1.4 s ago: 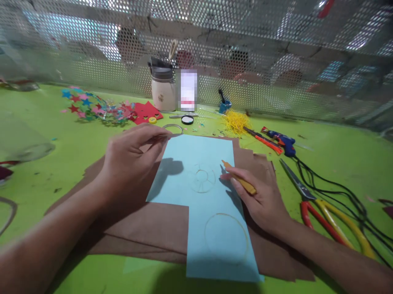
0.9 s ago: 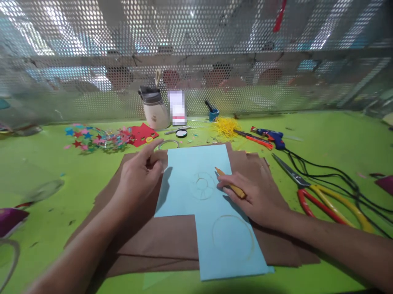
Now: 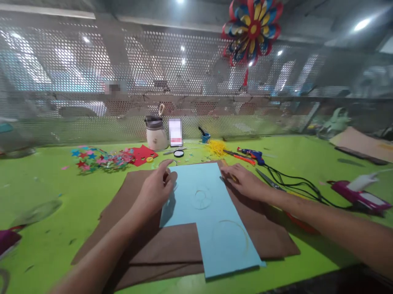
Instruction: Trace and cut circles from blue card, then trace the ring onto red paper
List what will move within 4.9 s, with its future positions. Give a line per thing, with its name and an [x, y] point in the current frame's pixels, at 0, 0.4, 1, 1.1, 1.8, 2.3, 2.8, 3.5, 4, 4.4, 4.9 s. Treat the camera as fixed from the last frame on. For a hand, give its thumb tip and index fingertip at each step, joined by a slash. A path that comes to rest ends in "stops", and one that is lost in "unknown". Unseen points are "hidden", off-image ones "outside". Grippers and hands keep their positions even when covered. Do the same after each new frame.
yellow pen: [232, 176] [220, 174] [203, 173] [203, 173] [189, 176] [214, 171] [222, 184] [217, 196] [223, 186] [223, 192] [228, 186]
blue card circle: [201, 198] [201, 198] [200, 200] [202, 200] [197, 196] [203, 214] [205, 214] [205, 216] [205, 204] [202, 202] [202, 208]
small tan paper cutout: hidden hidden hidden hidden [173, 187] [175, 187] [184, 188] [192, 190] [190, 189] [188, 187] [192, 189]
left hand: [170, 179]/[175, 162] [170, 180]/[175, 163] [170, 189]/[173, 169] [170, 188]/[172, 167] [166, 190]/[169, 169] [171, 191]/[177, 175] [195, 209]/[190, 205] [192, 222]/[195, 210] unknown
right hand: [228, 179]/[220, 172] [219, 176]/[209, 170] [204, 194]/[198, 182] [204, 197]/[197, 182] [203, 197]/[190, 191] [211, 185]/[207, 183] [220, 193]/[215, 186] [217, 214]/[209, 207] [217, 199]/[215, 196] [218, 203]/[214, 200] [221, 196]/[217, 188]

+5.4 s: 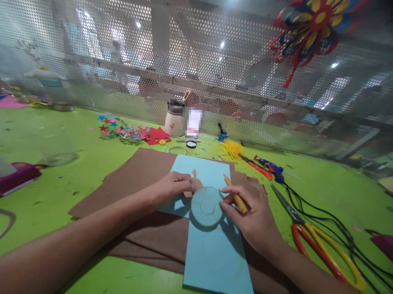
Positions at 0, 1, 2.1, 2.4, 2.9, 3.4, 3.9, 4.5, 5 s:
yellow pen: [235, 194] [236, 193] [236, 194] [236, 194] [236, 195] [241, 181] [244, 172] [242, 172] [243, 168]
blue card circle: [207, 206] [208, 202] [208, 203] [208, 203] [208, 203] [203, 198] [197, 193] [199, 189] [196, 186]
small tan paper cutout: [194, 185] [195, 185] [196, 182] [196, 182] [195, 183] [192, 178] [188, 174] [187, 174] [183, 175]
left hand: [198, 190]/[197, 199] [200, 186]/[196, 200] [199, 195]/[195, 199] [199, 194]/[194, 200] [199, 194]/[195, 200] [193, 189]/[188, 195] [188, 184]/[184, 189] [191, 183]/[185, 187] [194, 181]/[185, 185]

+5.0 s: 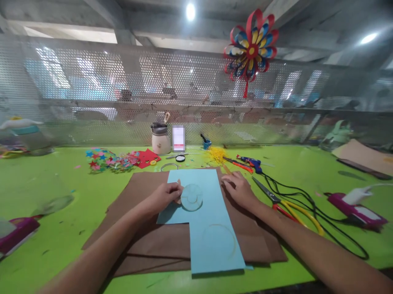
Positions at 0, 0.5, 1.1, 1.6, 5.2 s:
yellow pen: [228, 171] [219, 177] [221, 176] [241, 164] [235, 167]
blue card circle: [192, 197] [200, 197] [213, 190] [229, 173] [225, 178]
small tan paper cutout: [179, 189] [186, 186] hidden hidden hidden
left hand: [189, 192]/[182, 198] [191, 194]/[188, 201] [170, 184]/[172, 179] [171, 190]/[170, 181] unknown
right hand: [227, 183]/[222, 182] [218, 187]/[214, 190] [221, 185]/[222, 193] [234, 171]/[234, 175] [230, 171]/[232, 175]

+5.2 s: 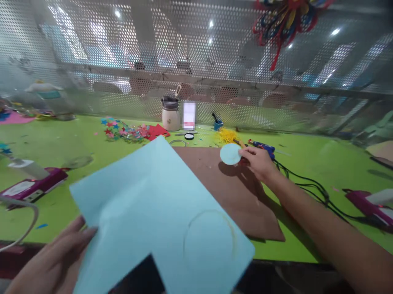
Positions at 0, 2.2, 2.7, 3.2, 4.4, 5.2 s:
yellow pen: [243, 146] [201, 195] [210, 157] [211, 133] [207, 162] [212, 190]
L-shaped blue card sheet: hidden hidden hidden [162, 202] [169, 197] hidden
blue card circle: [231, 154] [182, 142] stops
small tan paper cutout: hidden hidden hidden [133, 249] [164, 228] [162, 206]
stack of brown paper sheets: [221, 184] [189, 178] [182, 161] [181, 150] [184, 165] [189, 179]
right hand: [237, 150]/[238, 154] [217, 212]/[212, 214] [218, 172]/[212, 173] [223, 148]/[216, 151] [215, 181]/[209, 182] [208, 214]/[206, 210]

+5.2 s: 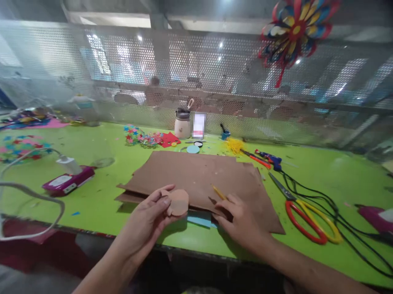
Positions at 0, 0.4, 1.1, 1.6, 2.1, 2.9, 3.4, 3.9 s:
yellow pen: [220, 194] [221, 177] [229, 184] [230, 184] [232, 182] [245, 172] [263, 158] [248, 162]
blue card circle: [193, 149] [193, 149] [193, 148] [195, 148] [196, 139] [190, 167] [193, 191] [194, 191]
small tan paper cutout: [177, 203] [186, 186] [182, 164] stops
left hand: [176, 198]/[175, 186] [191, 176]/[191, 172] [194, 146]/[192, 143] [197, 146]/[196, 142] [199, 138]/[199, 132] [196, 162]/[200, 155] [195, 183]/[208, 179] [193, 184]/[205, 176]
right hand: [217, 216]/[215, 213] [217, 194]/[213, 193] [225, 195]/[219, 191] [226, 194]/[219, 190] [227, 190]/[221, 186] [238, 189]/[233, 171] [257, 157]/[255, 156] [243, 166]/[242, 161]

